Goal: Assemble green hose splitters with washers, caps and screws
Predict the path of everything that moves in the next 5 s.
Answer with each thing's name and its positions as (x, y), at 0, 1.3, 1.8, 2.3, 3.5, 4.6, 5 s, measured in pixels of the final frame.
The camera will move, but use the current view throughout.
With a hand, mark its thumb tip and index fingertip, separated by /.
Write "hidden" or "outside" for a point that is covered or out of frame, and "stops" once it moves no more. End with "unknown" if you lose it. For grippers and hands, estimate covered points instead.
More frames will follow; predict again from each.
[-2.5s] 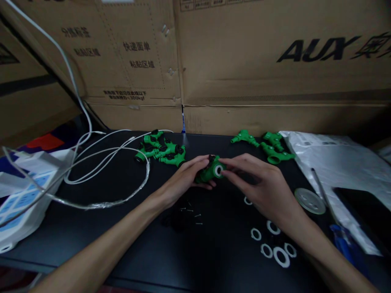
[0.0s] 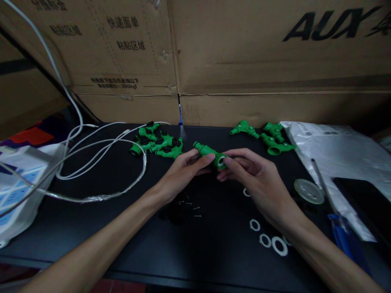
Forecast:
green Y hose splitter: (211, 155) (209, 160) (211, 159) (211, 158) (209, 165) stops
white washer: (222, 161) (216, 160) (216, 153) (217, 152) hidden hidden hidden
black threaded cap: hidden hidden (292, 209) (281, 199) (226, 163) stops
left hand: (216, 155)/(215, 161) (212, 151)/(212, 158) (210, 148)/(212, 154) (211, 153)/(211, 157) (216, 161)/(214, 163) stops
right hand: (223, 161)/(222, 157) (251, 169)/(247, 165) (301, 220)/(289, 204) (286, 202)/(275, 193) (227, 170)/(223, 162) (224, 170)/(224, 161) (223, 170)/(227, 170)

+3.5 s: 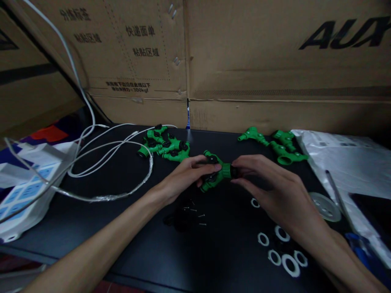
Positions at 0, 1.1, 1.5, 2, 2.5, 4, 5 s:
green Y hose splitter: (216, 172) (216, 171) (217, 170) (217, 170) (218, 171) (215, 171) (209, 165)
black threaded cap: (235, 171) (234, 172) (235, 173) (236, 173) (237, 174) (233, 173) (221, 156)
left hand: (224, 168)/(222, 170) (225, 168)/(219, 170) (226, 170)/(219, 171) (225, 170)/(221, 169) (226, 171)/(221, 171) (222, 166)/(222, 166) (211, 154)/(217, 160)
right hand: (235, 179)/(232, 170) (233, 179)/(233, 169) (232, 179)/(235, 178) (230, 179)/(235, 179) (230, 179)/(235, 179) (229, 187)/(233, 169) (249, 201)/(253, 196)

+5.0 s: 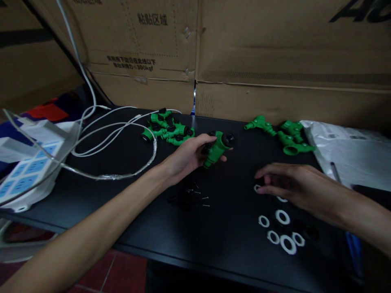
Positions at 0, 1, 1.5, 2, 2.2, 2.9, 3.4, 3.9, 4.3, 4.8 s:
green Y hose splitter: (216, 149) (219, 156) (220, 158) (220, 158) (220, 157) (222, 156) (222, 156) (224, 155) (225, 142) (224, 143)
black threaded cap: (229, 140) (229, 160) (229, 162) (230, 162) (229, 161) (230, 162) (229, 161) (230, 162) (231, 158) (238, 155)
small white washer: (257, 188) (234, 158) (233, 161) (233, 162) (233, 161) (233, 162) (233, 161) (234, 162) (237, 159) (242, 155)
left hand: (219, 137)/(224, 144) (230, 147)/(227, 160) (232, 149)/(228, 161) (231, 149)/(227, 162) (232, 150)/(227, 162) (231, 150)/(228, 161) (231, 150)/(228, 161) (233, 150)/(229, 161) (228, 145)/(234, 141) (233, 153)/(232, 145)
right hand: (254, 184)/(257, 181) (230, 158)/(238, 156) (233, 161)/(234, 156) (231, 162)/(233, 155) (230, 161)/(232, 155) (231, 162)/(240, 165) (230, 161)/(238, 163) (230, 162)/(240, 164) (234, 158)/(236, 146) (240, 156)/(243, 156)

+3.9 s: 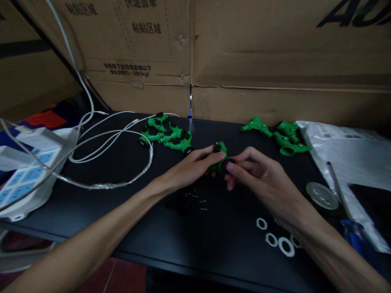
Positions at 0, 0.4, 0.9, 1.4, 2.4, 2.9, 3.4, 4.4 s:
green Y hose splitter: (219, 159) (219, 146) (218, 148) (218, 147) (216, 152) (214, 159) (195, 153) (190, 155)
black threaded cap: (225, 165) (227, 161) (233, 158) (233, 159) (227, 163) hidden hidden (202, 161)
small white washer: (228, 166) (231, 163) (235, 159) hidden hidden hidden hidden hidden
green Y hose splitter: (291, 147) (291, 147) (291, 147) (291, 147) (291, 147) (291, 147) (291, 147) (227, 191)
left hand: (228, 153)/(226, 164) (223, 149)/(229, 144) (228, 156)/(228, 148) (228, 156)/(226, 152) (228, 161)/(222, 154) (224, 160)/(228, 141) (210, 160)/(214, 143) (179, 225)/(184, 206)
right hand: (225, 165)/(236, 167) (229, 162)/(231, 149) (235, 159)/(238, 159) (234, 159)/(238, 159) (222, 167)/(228, 165) (239, 155)/(235, 164) (235, 156)/(235, 157) (235, 194)/(230, 172)

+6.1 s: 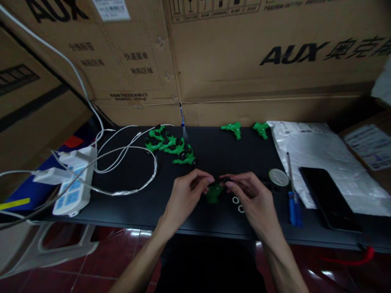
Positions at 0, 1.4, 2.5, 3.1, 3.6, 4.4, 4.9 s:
green Y hose splitter: (214, 192) (213, 191) (205, 192) (210, 189) (210, 188) (212, 190) (213, 191)
left hand: (212, 182)/(213, 183) (222, 199)/(219, 185) (199, 203)/(203, 199) (217, 189)/(217, 183) (219, 191)/(216, 187) (217, 190)/(216, 185) (219, 190)/(219, 182)
right hand: (226, 185)/(229, 183) (236, 191)/(210, 185) (206, 177)/(206, 176) (219, 184)/(213, 184) (221, 186)/(212, 189) (244, 195)/(233, 185) (314, 220)/(280, 210)

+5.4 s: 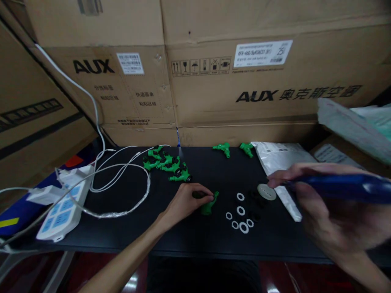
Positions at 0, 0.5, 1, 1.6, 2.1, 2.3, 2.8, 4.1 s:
blue-handled screwdriver: (302, 182) (235, 165) (231, 162) (228, 169) (226, 169) (223, 167) (224, 169) (230, 167)
right hand: (291, 177)/(306, 161) (257, 115)/(232, 142) (261, 115)/(233, 141) (238, 124)/(238, 144) (235, 129)/(233, 144) (243, 131)/(229, 140) (226, 140)/(240, 142) (267, 133)/(236, 137)

